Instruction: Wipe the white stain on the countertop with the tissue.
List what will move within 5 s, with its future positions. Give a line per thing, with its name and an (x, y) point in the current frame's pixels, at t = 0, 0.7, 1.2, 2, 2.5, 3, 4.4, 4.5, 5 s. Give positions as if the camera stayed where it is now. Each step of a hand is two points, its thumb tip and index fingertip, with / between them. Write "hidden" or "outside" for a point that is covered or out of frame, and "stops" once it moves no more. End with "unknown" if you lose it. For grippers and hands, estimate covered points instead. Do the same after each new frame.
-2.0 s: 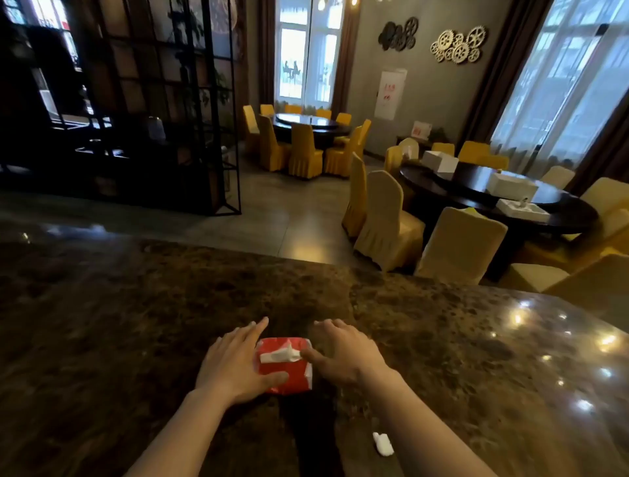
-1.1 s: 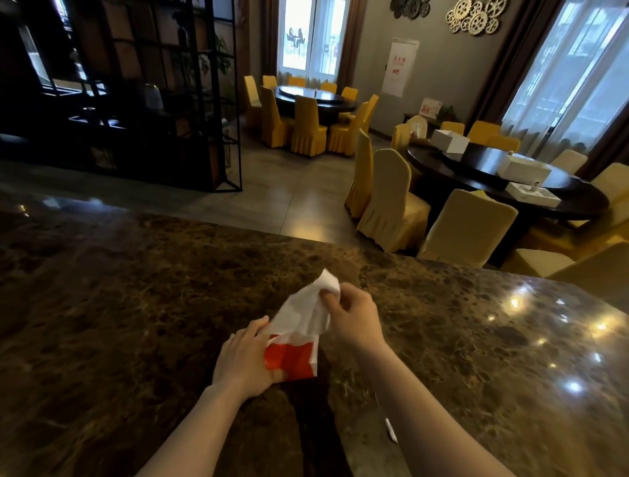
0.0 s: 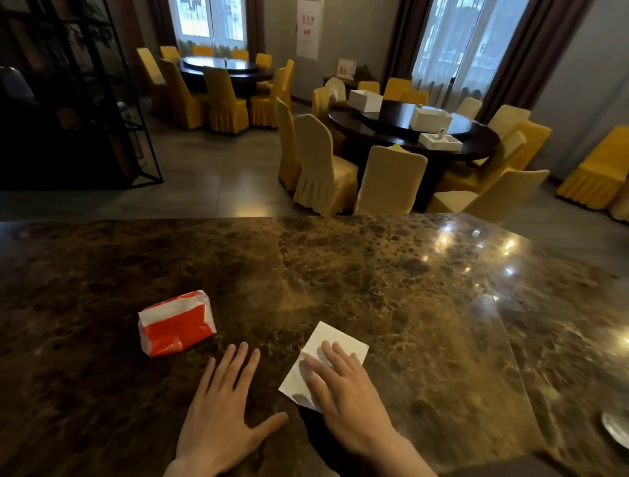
white paper tissue: (322, 364) (314, 365) (297, 369) (395, 333) (386, 353) (397, 334) (380, 343) (415, 336) (409, 340)
left hand: (289, 411)/(255, 341) (293, 424)/(254, 342) stops
right hand: (309, 377)/(305, 352) (302, 401)/(296, 362) (282, 404)/(274, 365) (395, 334)/(397, 330) (400, 351)/(395, 350) (411, 347)/(401, 350) (388, 350)/(389, 356) (426, 341)/(425, 346) (419, 345)/(416, 349)

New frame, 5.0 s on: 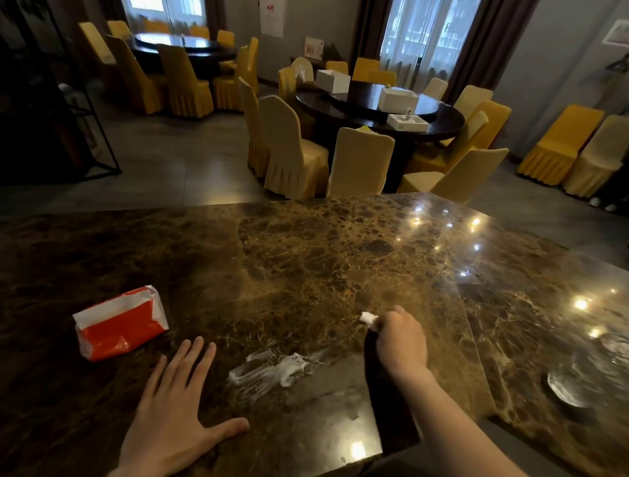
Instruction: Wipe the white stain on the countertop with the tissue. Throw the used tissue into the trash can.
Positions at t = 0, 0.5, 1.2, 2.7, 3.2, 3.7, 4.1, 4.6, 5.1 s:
white paper tissue: (370, 321) (320, 328) (251, 340) (304, 355) (328, 346) (295, 364) (289, 391) outside hidden
left hand: (249, 417)/(207, 334) (248, 421)/(205, 335) (221, 435)/(172, 349) (220, 434)/(172, 348) (220, 434)/(173, 349) (220, 435)/(174, 351) (212, 439)/(176, 353) (175, 455)/(142, 379) (177, 451)/(144, 379)
right hand: (379, 325)/(377, 329) (331, 335)/(327, 339) (259, 343)/(247, 326) (308, 354)/(300, 343) (337, 344)/(327, 338) (303, 364)/(290, 358) (290, 388)/(288, 377) outside outside

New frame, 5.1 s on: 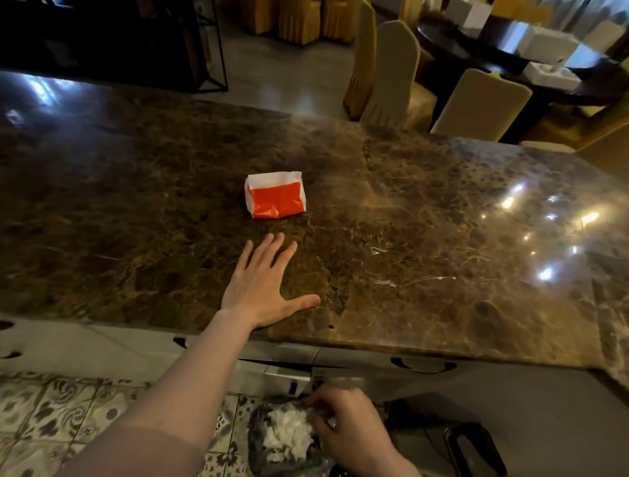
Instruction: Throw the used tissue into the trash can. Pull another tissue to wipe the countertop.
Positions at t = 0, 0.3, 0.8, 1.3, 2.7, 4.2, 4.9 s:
red and white tissue pack: (275, 196) (275, 196) (275, 196) (274, 191) (287, 187) stops
white paper tissue: (273, 180) (273, 180) (273, 180) (269, 169) (305, 108) (394, 248) (388, 268)
left hand: (319, 293)/(294, 239) (319, 292)/(293, 239) (321, 292)/(304, 235) (294, 320)/(297, 276) (320, 293)/(297, 235) (326, 289)/(299, 231) (331, 288)/(299, 228)
right hand: (306, 412)/(304, 401) (334, 284)/(332, 286) (285, 172)/(285, 153) (283, 165)/(281, 163) (335, 79)/(335, 86) (374, 258)/(377, 238) (370, 283)/(368, 253)

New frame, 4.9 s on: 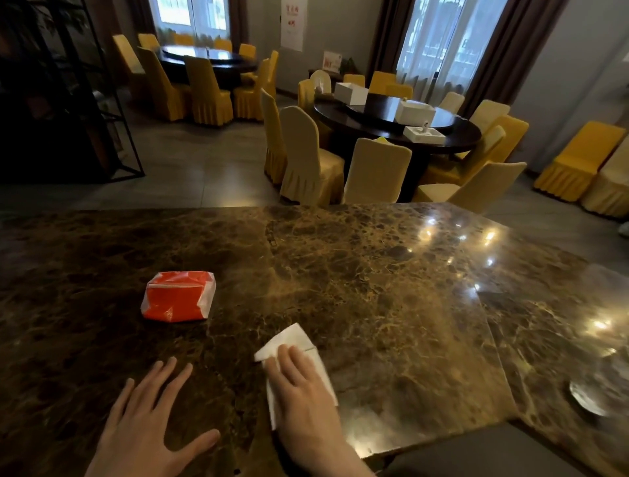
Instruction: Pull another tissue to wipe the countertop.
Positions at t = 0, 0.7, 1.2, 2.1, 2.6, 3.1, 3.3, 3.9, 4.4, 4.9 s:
white paper tissue: (294, 366) (268, 368) (267, 359) (337, 342) (267, 365) (256, 335) (282, 324) (348, 343) (265, 373) (281, 356)
left hand: (219, 427)/(184, 350) (216, 431)/(183, 353) (215, 427)/(182, 358) (212, 427)/(172, 358) stops
right hand: (276, 392)/(270, 355) (255, 392)/(249, 351) (248, 389)/(250, 346) (330, 367)/(325, 343) (270, 395)/(257, 369) (250, 364)/(248, 336) (280, 352)/(270, 331) (347, 368)/(337, 346) (263, 406)/(253, 378) (271, 388)/(269, 355)

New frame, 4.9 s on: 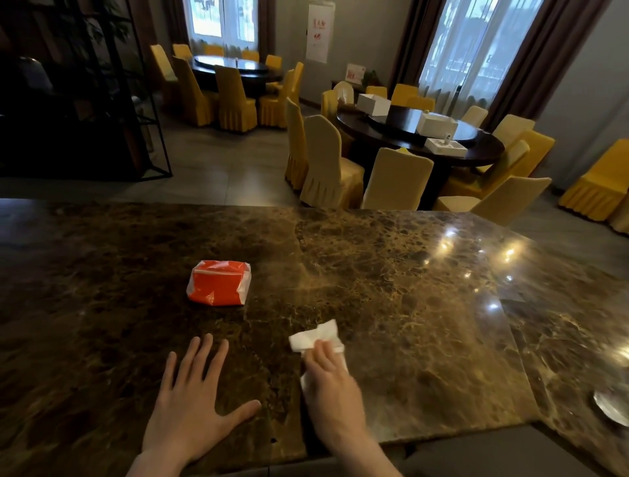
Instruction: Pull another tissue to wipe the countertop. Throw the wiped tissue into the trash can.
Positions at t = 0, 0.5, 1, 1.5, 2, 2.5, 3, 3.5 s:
white paper tissue: (318, 344) (307, 315) (329, 342) (334, 351) (325, 347) (322, 350) outside outside
left hand: (259, 399)/(221, 335) (259, 398)/(224, 334) (259, 399)/(223, 336) (274, 376)/(241, 320) (274, 358)/(238, 302) (275, 360)/(240, 302) (254, 392)/(221, 337) (241, 414)/(213, 361)
right hand: (309, 372)/(307, 342) (299, 335)/(290, 328) (332, 340)/(329, 330) (337, 336)/(332, 333) (335, 340)/(327, 342) (333, 348)/(325, 342) outside outside

